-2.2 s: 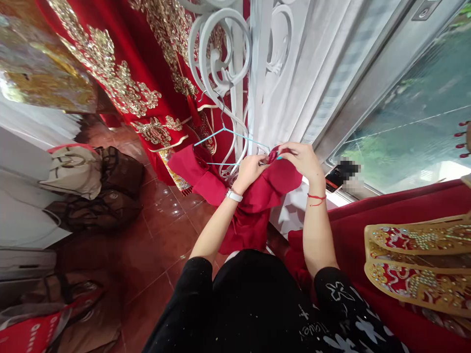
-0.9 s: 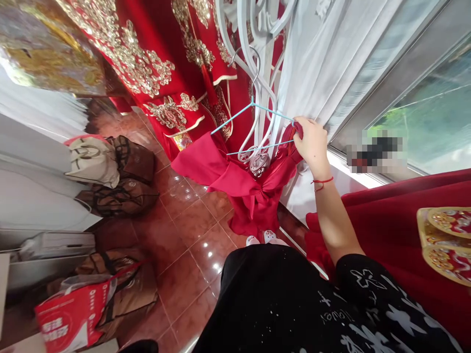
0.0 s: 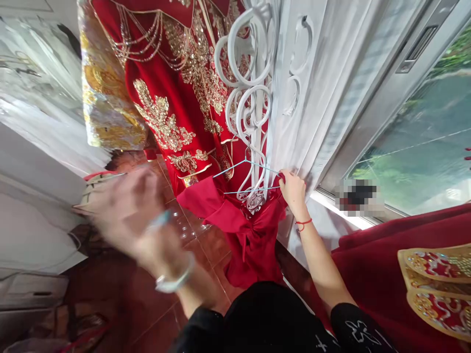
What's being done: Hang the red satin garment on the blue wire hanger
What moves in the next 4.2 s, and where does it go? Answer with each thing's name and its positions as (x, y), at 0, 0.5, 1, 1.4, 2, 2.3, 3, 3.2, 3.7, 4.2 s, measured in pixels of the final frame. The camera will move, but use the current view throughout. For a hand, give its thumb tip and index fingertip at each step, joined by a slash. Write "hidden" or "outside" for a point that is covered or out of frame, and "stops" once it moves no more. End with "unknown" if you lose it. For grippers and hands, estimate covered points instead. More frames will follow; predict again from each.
red satin garment: (247, 224) (252, 228) (253, 231) (253, 225) (251, 225) (253, 234) (256, 248) (255, 247) (259, 246) (261, 240)
right hand: (282, 178)/(278, 174) (289, 183)/(277, 180) (297, 184)/(282, 180) (294, 173)/(283, 171) (300, 168)/(291, 171) (295, 190)/(297, 191) (292, 220)/(293, 221) (293, 220)/(295, 221) (309, 204)/(311, 208) (299, 211)/(303, 199)

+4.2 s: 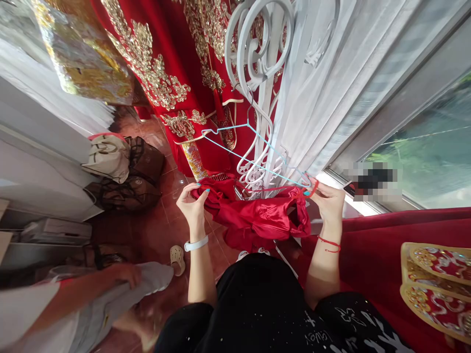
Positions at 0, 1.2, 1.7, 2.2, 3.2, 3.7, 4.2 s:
red satin garment: (256, 216) (269, 218) (264, 212) (258, 218) (252, 210) (254, 206) (249, 212)
left hand: (208, 189)/(198, 187) (251, 233)/(246, 239) unknown
right hand: (301, 191)/(308, 179) (289, 171)/(286, 172) (290, 174)/(286, 175) (287, 168)/(286, 162) (294, 140)/(302, 149) (286, 142)/(291, 149) (220, 167)/(214, 151)

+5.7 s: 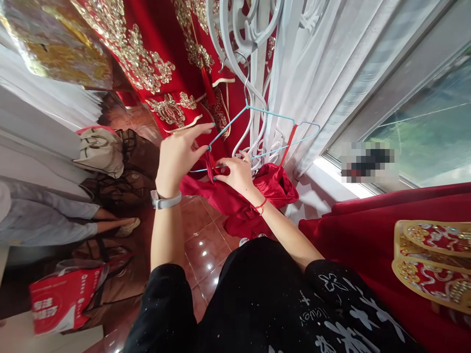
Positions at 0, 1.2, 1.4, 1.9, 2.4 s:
red satin garment: (247, 201) (257, 194) (257, 192) (255, 191) (250, 193)
left hand: (205, 149)/(209, 131) (211, 146)/(204, 156) (210, 147)/(202, 156) (209, 148)/(204, 158) (197, 166)/(189, 148)
right hand: (214, 176)/(214, 166) (324, 152)/(325, 149) (317, 135)/(317, 134) (292, 138)/(287, 123) (209, 165)/(206, 153)

